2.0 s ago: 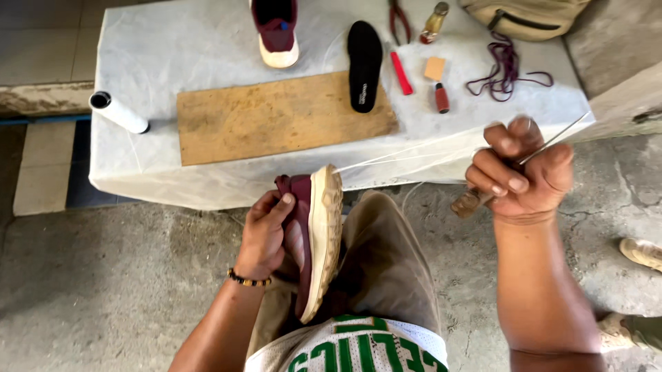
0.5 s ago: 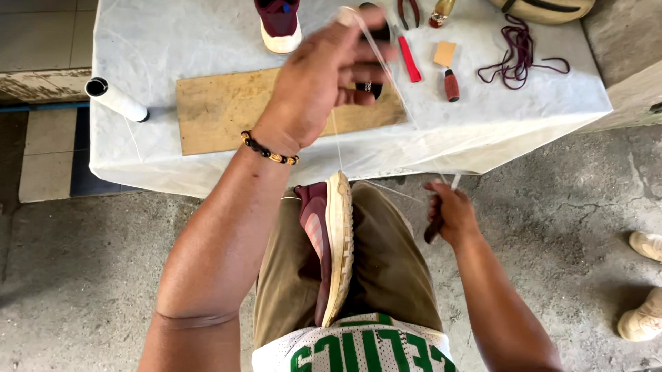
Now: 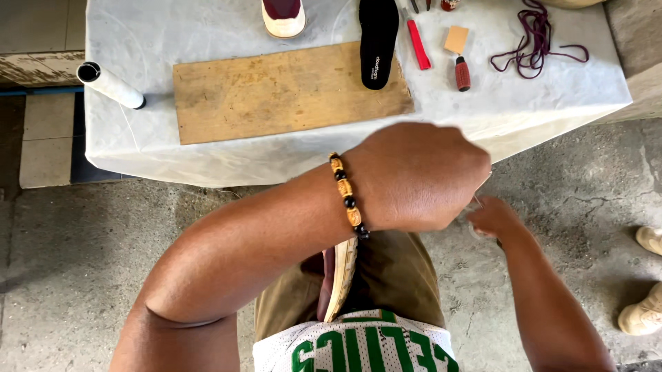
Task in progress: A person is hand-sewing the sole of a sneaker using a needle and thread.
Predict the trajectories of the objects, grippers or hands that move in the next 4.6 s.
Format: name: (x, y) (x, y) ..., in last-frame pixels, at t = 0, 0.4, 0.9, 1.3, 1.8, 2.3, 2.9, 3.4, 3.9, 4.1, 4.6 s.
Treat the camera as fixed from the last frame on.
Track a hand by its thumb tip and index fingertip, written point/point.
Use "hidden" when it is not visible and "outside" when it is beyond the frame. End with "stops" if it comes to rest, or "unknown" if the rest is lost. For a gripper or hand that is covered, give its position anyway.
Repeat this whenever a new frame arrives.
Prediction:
maroon sneaker with cream sole: (338, 265) (338, 265) (348, 214) (382, 204) (383, 204) (383, 211) (391, 236) (373, 248) (374, 254) (371, 247) (377, 228)
wooden-handled stitching awl: (486, 219) (378, 176) (417, 172) (425, 184) (425, 187) (418, 191) (426, 161) (413, 178) (441, 213) (451, 211) (452, 212)
white sewing thread: (482, 188) (362, 170) (394, 153) (407, 188) (407, 191) (312, 196) (271, 206) (272, 208) (281, 209) (273, 205) (288, 203)
left hand: (443, 189)/(437, 190) (301, 168)/(314, 147) (352, 177)/(353, 167) (329, 186)/(326, 198) (338, 195)/(338, 194) (298, 190)/(287, 206) (379, 189)/(376, 197) (375, 207)/(376, 203) (376, 211)/(380, 208) (377, 217)/(379, 206) (376, 209)/(378, 205)
right hand: (467, 214)/(473, 197) (366, 179)/(357, 163) (399, 163)/(397, 149) (392, 193)/(413, 201) (390, 193)/(418, 194) (392, 194)/(413, 201) (393, 168)/(418, 178) (389, 176)/(405, 186) (426, 208)/(425, 201) (442, 208)/(432, 194) (451, 222)/(435, 199)

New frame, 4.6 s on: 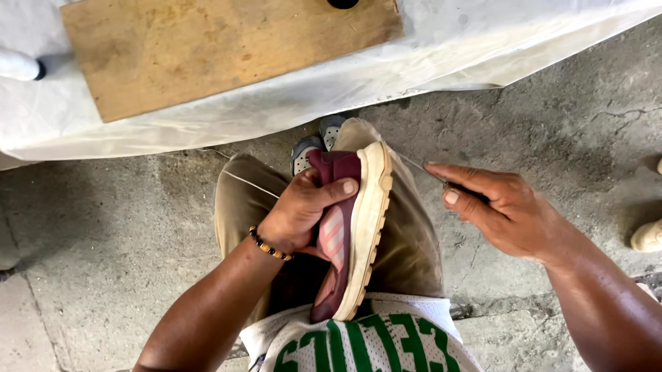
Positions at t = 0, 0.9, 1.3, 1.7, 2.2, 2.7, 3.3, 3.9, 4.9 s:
wooden-handled stitching awl: (451, 183) (454, 176) (459, 170) (470, 161) (456, 159) (439, 155) (442, 150) (433, 157) (409, 166)
white sewing thread: (250, 184) (250, 184) (250, 184) (250, 184) (250, 184) (250, 184) (286, 147) (294, 173) (401, 160)
left hand: (353, 186)/(358, 175) (354, 182)/(357, 167) (360, 180)/(363, 171) (377, 184)/(372, 185) (382, 185)/(363, 191) (381, 181)/(365, 189) (265, 157)/(263, 141) (257, 185)/(260, 186) (332, 197)/(345, 179)
right hand: (449, 197)/(429, 164) (452, 187)/(430, 162) (464, 182)/(431, 157) (478, 171)/(440, 158) (444, 167)/(421, 161) (426, 167)/(412, 159) (428, 166)/(411, 151) (423, 166)/(413, 149) (384, 189)/(416, 179)

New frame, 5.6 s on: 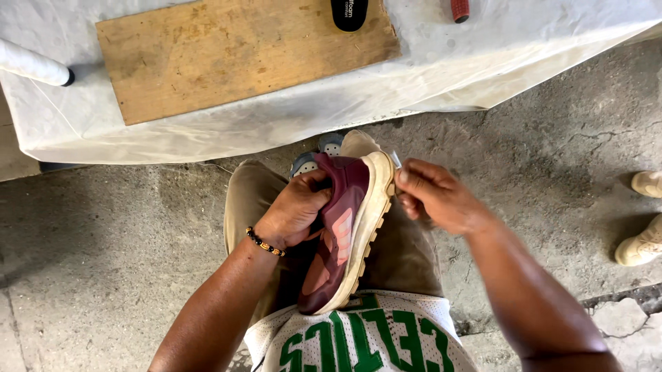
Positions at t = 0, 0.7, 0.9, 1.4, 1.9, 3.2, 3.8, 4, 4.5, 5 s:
maroon sneaker with cream sole: (350, 229) (342, 224) (341, 225) (343, 219) (345, 216) (335, 240) stops
wooden-handled stitching awl: (408, 180) (408, 174) (407, 175) (419, 179) (429, 172) (472, 185) (431, 150) (476, 159) (645, 164) (428, 155)
white sewing thread: (395, 167) (289, 169) (259, 166) (396, 170) (395, 166) (460, 144) (436, 116) (427, 142) (548, 105) (471, 86)
left hand: (342, 194)/(347, 179) (273, 173)/(267, 188) (211, 167)/(205, 187) (335, 179)/(325, 129) (345, 181)/(342, 134) (435, 115)/(435, 123) (428, 111)/(437, 106) (407, 133)/(420, 92) (431, 138)/(426, 147) (478, 106)/(486, 89)
right hand: (400, 174)/(407, 184) (367, 187)/(394, 183) (368, 185)/(394, 183) (413, 181)/(403, 176) (412, 171)/(403, 168) (443, 193)/(431, 190) (412, 148)/(418, 160) (468, 137)/(458, 135) (657, 132)/(640, 100) (407, 153)/(411, 172)

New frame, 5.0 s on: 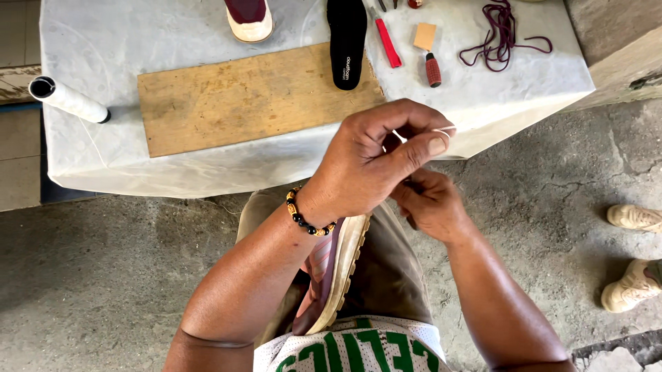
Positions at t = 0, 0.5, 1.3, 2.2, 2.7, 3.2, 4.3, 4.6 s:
maroon sneaker with cream sole: (335, 256) (335, 256) (334, 250) (336, 244) (336, 249) (333, 248) (340, 246) (343, 242)
wooden-handled stitching awl: (412, 186) (587, 173) (413, 212) (394, 194) (387, 199) (406, 196) (426, 227) (427, 218)
white sewing thread: (440, 130) (465, 167) (384, 192) (380, 190) (293, 211) (377, 188) (385, 189) (385, 189)
left hand: (440, 139)/(446, 129) (347, 148)/(346, 129) (299, 180)/(296, 207) (303, 206)/(297, 214) (269, 216)/(263, 228) (310, 196)/(306, 207) (329, 217)/(332, 213) (345, 217)/(347, 208)
right hand: (394, 184)/(398, 200) (607, 129)/(595, 122) (403, 194)/(385, 185) (361, 205)/(388, 200) (361, 208)/(380, 207) (403, 192)/(400, 177) (419, 233)/(404, 214) (425, 223)/(402, 204)

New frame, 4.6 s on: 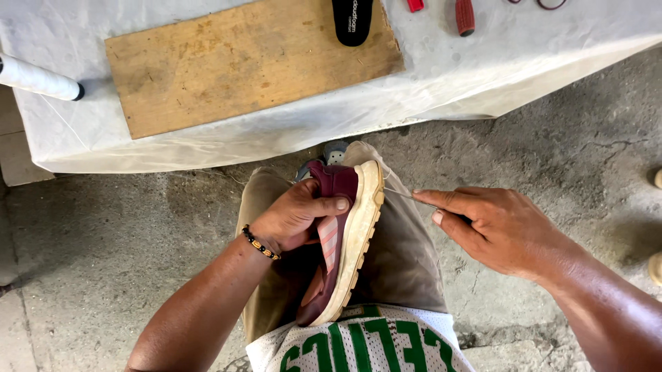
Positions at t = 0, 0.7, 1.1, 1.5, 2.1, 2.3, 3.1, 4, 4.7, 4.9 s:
maroon sneaker with cream sole: (343, 238) (346, 238) (343, 236) (339, 238) (339, 247) (339, 247) (340, 250) (338, 246) (336, 245) (332, 244)
wooden-handled stitching awl: (443, 210) (444, 195) (419, 188) (416, 190) (405, 192) (397, 190) (397, 195) (473, 202) (398, 198) (396, 196)
white sewing thread: (391, 174) (391, 174) (391, 174) (343, 179) (284, 186) (296, 199) hidden (427, 179) (262, 181) (263, 181)
left hand: (346, 207)/(350, 193) (360, 207)/(360, 197) (359, 206)/(354, 199) (335, 190)/(325, 194) (263, 189)/(267, 187) (270, 198)/(280, 199) (328, 208)/(340, 198) (322, 208)/(330, 199) (218, 179)/(214, 195) (237, 180)/(227, 178)
right hand: (439, 217)/(413, 192) (437, 199)/(408, 185) (405, 195)/(387, 190) (399, 192)/(392, 185) (406, 198)/(402, 186) (403, 197)/(404, 194) (382, 205)/(408, 204) (466, 181)/(457, 192) (362, 205)/(387, 206) (380, 206)/(386, 201)

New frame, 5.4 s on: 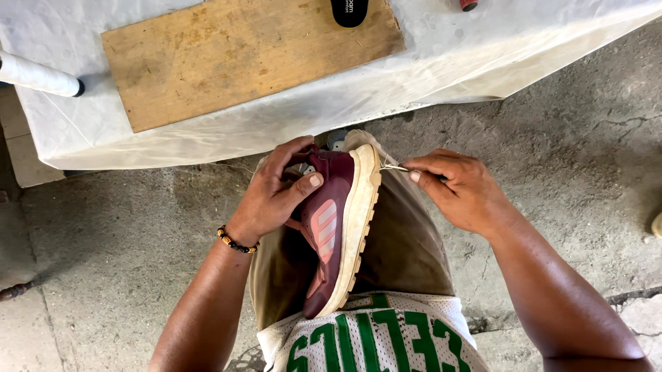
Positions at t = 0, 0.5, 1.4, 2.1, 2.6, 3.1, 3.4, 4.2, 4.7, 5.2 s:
maroon sneaker with cream sole: (338, 225) (338, 227) (338, 229) (327, 248) (327, 248) (327, 248) (327, 248) (327, 248) (333, 232) (332, 233)
wooden-handled stitching awl: (426, 174) (423, 165) (419, 166) (499, 187) (469, 168) (419, 160) (461, 142) (551, 139) (456, 142) (425, 163)
white sewing thread: (389, 165) (386, 159) (388, 164) (444, 153) (447, 124) (408, 115) (402, 152) (443, 145) (412, 170) (391, 163)
left hand: (320, 171)/(312, 134) (321, 171)/(314, 132) (320, 171)/(315, 133) (404, 159)/(403, 158) (408, 126)/(409, 131) (402, 109)/(407, 113) (361, 112)/(355, 77) (313, 108)/(315, 96) (302, 143)/(313, 137) (306, 148)/(320, 144)
right hand: (415, 171)/(404, 163) (415, 162)/(406, 156) (409, 161)/(404, 159) (500, 184)/(462, 158) (458, 159)/(443, 138) (388, 164)/(392, 151) (435, 139)/(431, 133) (550, 99)/(537, 120) (440, 143)/(441, 122) (401, 160)/(397, 151)

